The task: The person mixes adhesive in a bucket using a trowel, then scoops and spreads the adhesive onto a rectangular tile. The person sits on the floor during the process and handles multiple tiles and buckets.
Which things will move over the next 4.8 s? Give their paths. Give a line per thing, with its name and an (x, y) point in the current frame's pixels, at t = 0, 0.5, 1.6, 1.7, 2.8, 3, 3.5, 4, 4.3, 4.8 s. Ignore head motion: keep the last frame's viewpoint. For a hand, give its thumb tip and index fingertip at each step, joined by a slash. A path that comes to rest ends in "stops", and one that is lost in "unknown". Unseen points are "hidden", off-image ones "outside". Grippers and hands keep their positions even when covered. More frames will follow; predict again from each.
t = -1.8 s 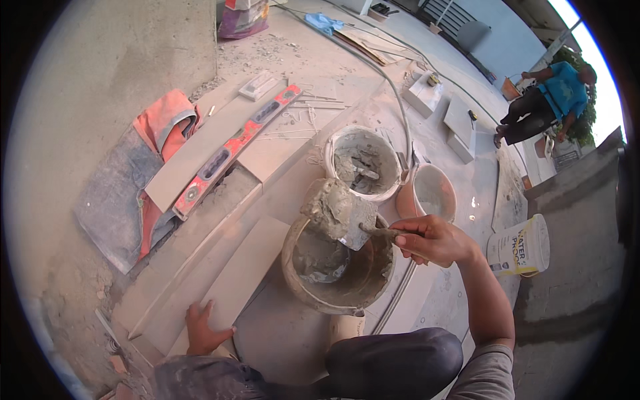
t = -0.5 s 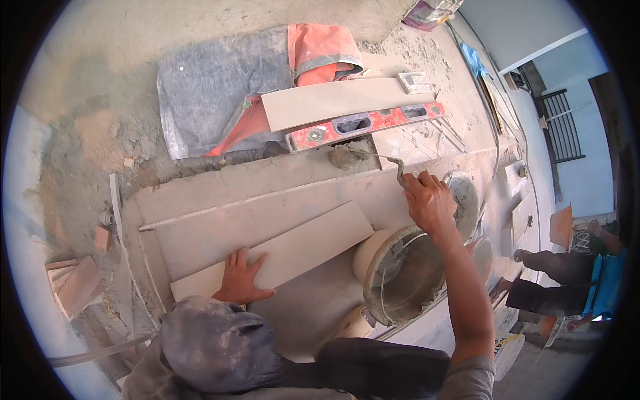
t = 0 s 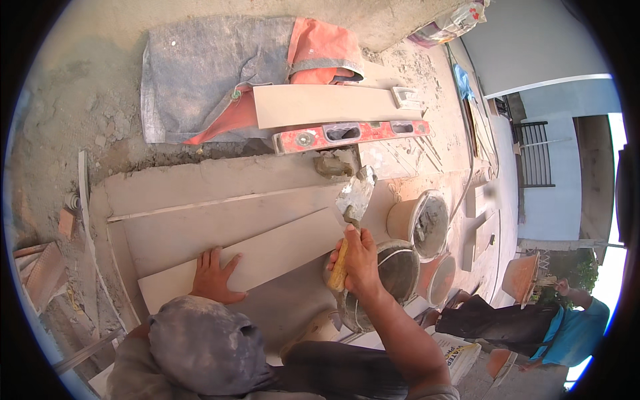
trowel with wooden handle: (351, 215) (327, 205) (352, 201) (351, 202) (325, 210) (308, 220) (397, 251) (388, 284) (371, 284) (353, 285)
red spirit level: (360, 132) (360, 132) (359, 133) (359, 133) (359, 117) stops
left hand: (244, 295)/(238, 257) (242, 296)/(238, 258) (279, 163)/(280, 142) (278, 162)/(280, 141) (274, 116)/(279, 93) (271, 120)/(273, 96) (285, 229)/(281, 211) (349, 276)/(329, 261) (343, 266)/(329, 264) (344, 266)/(331, 265)
right hand: (347, 228)/(347, 232) (325, 215)/(322, 223) (347, 213)/(356, 214) (345, 212)/(353, 213) (328, 217)/(320, 227) (305, 227)/(308, 235) (413, 281)/(413, 279) (384, 298)/(388, 297) (372, 299)/(372, 297) (353, 297)/(355, 295)

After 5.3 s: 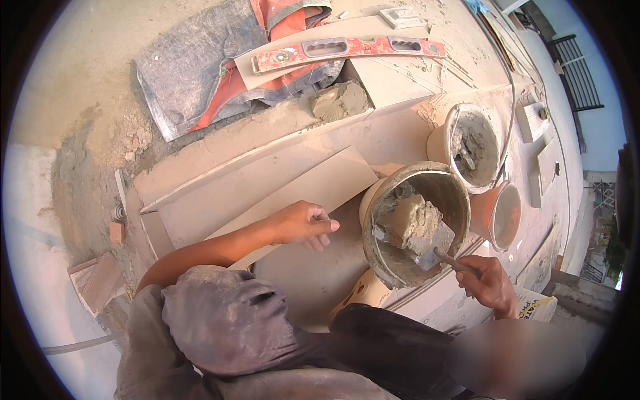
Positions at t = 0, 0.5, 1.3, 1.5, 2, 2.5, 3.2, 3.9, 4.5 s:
trowel with wooden handle: (438, 254) (364, 126) (348, 116) (352, 122) (320, 162) (300, 193) (459, 272) (463, 297) (449, 301)
left hand: (336, 227)/(326, 231) (313, 305)/(310, 304) (312, 310)/(313, 308) (311, 311)/(313, 310) (314, 317)/(318, 316) (306, 311)/(312, 313) (372, 200)/(341, 208) (366, 199)/(345, 209) (377, 204)/(351, 220)
right hand: (459, 273)/(456, 269) (385, 147)/(383, 130) (358, 153)/(357, 131) (350, 155)/(359, 142) (322, 174)/(321, 185) (319, 202)/(312, 213) (455, 285)/(461, 279) (454, 303)/(461, 295) (453, 316)/(446, 326)

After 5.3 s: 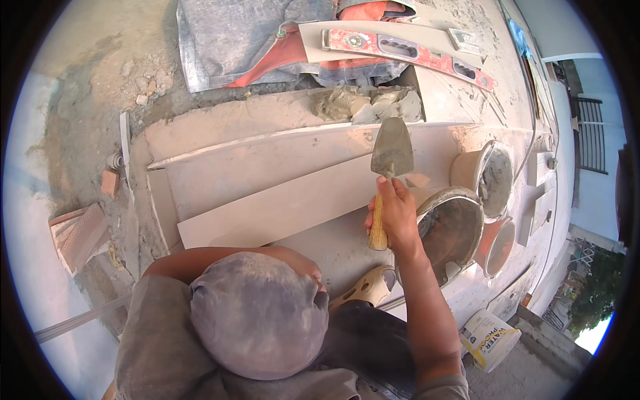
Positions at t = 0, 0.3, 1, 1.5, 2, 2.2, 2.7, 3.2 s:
trowel with wooden handle: (389, 172) (365, 176) (314, 179) (297, 179) (221, 191) (225, 178) (262, 177) (208, 183)
left hand: (319, 283)/(306, 282) (320, 282)/(308, 281) (316, 280)/(307, 279) (313, 284)/(305, 283) (307, 293)/(301, 291) (307, 298)/(302, 296) (312, 296)/(307, 293) (309, 294)/(305, 290)
right hand: (378, 181)/(373, 194) (361, 184)/(356, 193) (291, 200)/(294, 209) (276, 203)/(282, 214) (222, 204)/(238, 214) (224, 197)/(239, 204) (254, 199)/(262, 207) (206, 196)/(221, 204)

